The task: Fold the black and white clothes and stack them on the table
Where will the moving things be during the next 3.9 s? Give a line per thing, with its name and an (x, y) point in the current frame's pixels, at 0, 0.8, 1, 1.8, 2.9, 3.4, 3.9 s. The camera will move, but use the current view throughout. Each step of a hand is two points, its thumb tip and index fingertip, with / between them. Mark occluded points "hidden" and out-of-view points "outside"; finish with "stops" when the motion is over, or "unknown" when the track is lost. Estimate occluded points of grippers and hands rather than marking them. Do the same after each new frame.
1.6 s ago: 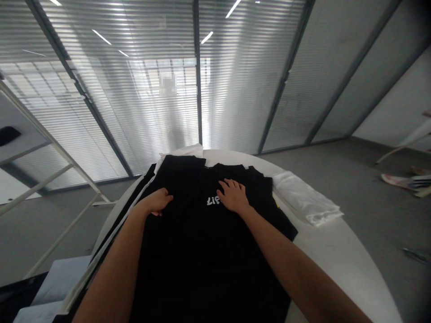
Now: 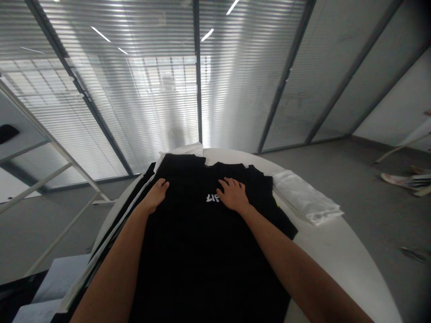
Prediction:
left hand: (171, 183)/(170, 187) (177, 187)/(176, 176) (187, 192)/(186, 182) unknown
right hand: (218, 189)/(219, 181) (218, 189)/(219, 180) (218, 189)/(219, 180) (264, 176)/(265, 171) unknown

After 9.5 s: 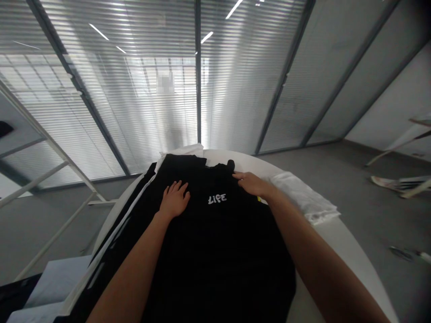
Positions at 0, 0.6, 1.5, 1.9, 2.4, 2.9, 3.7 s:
black T-shirt with yellow and white print: (215, 238) (209, 242) (207, 247) (203, 248) (201, 247) (201, 249) (202, 252)
left hand: (188, 192)/(187, 184) (192, 185)/(198, 182) (194, 186)/(193, 179) (178, 187)/(180, 173) (175, 190)/(176, 179) stops
right hand: (239, 183)/(227, 177) (206, 206)/(195, 193) (204, 216)/(203, 213) (194, 234)/(180, 232) (200, 236)/(198, 223) (198, 240)/(194, 238) (178, 239)/(176, 238)

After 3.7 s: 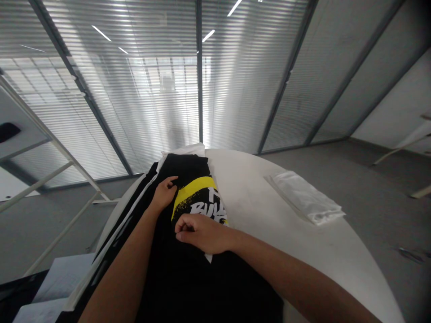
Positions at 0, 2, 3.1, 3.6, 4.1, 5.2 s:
black T-shirt with yellow and white print: (203, 251) (202, 247) (215, 251) (241, 238) (242, 217) (241, 213)
left hand: (176, 186)/(177, 178) (183, 188)/(183, 173) (201, 190)/(198, 176) (229, 183)/(225, 172) (228, 188)/(225, 178) (230, 210)/(235, 205)
right hand: (179, 238)/(177, 237) (214, 195)/(209, 181) (236, 192)/(223, 180) (262, 181)/(253, 173) (252, 177)/(249, 168) (246, 201)/(245, 187)

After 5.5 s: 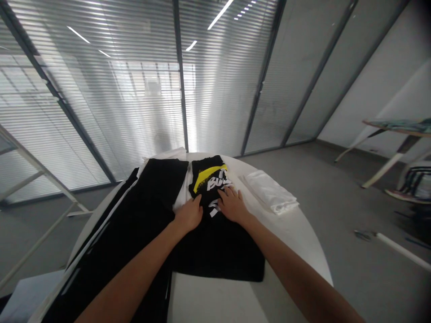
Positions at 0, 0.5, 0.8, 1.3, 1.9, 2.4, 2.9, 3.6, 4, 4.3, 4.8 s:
black T-shirt with yellow and white print: (211, 211) (212, 209) (211, 211) (213, 212) (214, 220) (216, 222) (214, 224) stops
left hand: (202, 206)/(202, 195) (198, 231)/(207, 217) (203, 227)/(208, 215) (205, 244)/(207, 224) (200, 249)/(214, 246) (213, 270)/(215, 249) (210, 225)/(213, 219) (201, 220)/(200, 219) (201, 219)/(205, 212) (203, 226)/(205, 212) (189, 241)/(199, 242)
right hand: (219, 200)/(219, 191) (213, 217)/(213, 203) (217, 219)/(215, 205) (224, 233)/(217, 217) (229, 220)/(223, 219) (226, 198)/(222, 205) (222, 203)/(218, 205) (218, 209)/(216, 202) (213, 241)/(208, 234) (221, 259)/(203, 238) (220, 233)/(218, 236)

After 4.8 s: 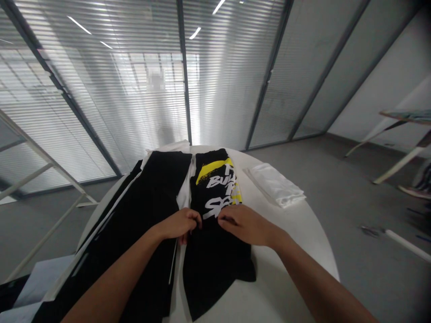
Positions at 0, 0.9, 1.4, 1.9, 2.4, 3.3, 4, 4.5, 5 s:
black T-shirt with yellow and white print: (217, 216) (218, 216) (216, 192) (216, 181) (215, 183) (214, 183) (213, 183) stops
left hand: (191, 230)/(202, 231) (210, 252)/(202, 236) (211, 232)/(210, 211) (201, 212)/(203, 196) (197, 201)/(200, 201) (209, 224)/(211, 207) (219, 232)/(215, 194) (197, 206)/(205, 198) (183, 191)/(188, 184)
right hand: (223, 222)/(221, 226) (239, 252)/(221, 220) (228, 209)/(223, 191) (217, 212)/(216, 192) (224, 204)/(217, 200) (237, 201)/(228, 190) (224, 197)/(226, 197) (218, 201)/(222, 200) (234, 198)/(232, 195)

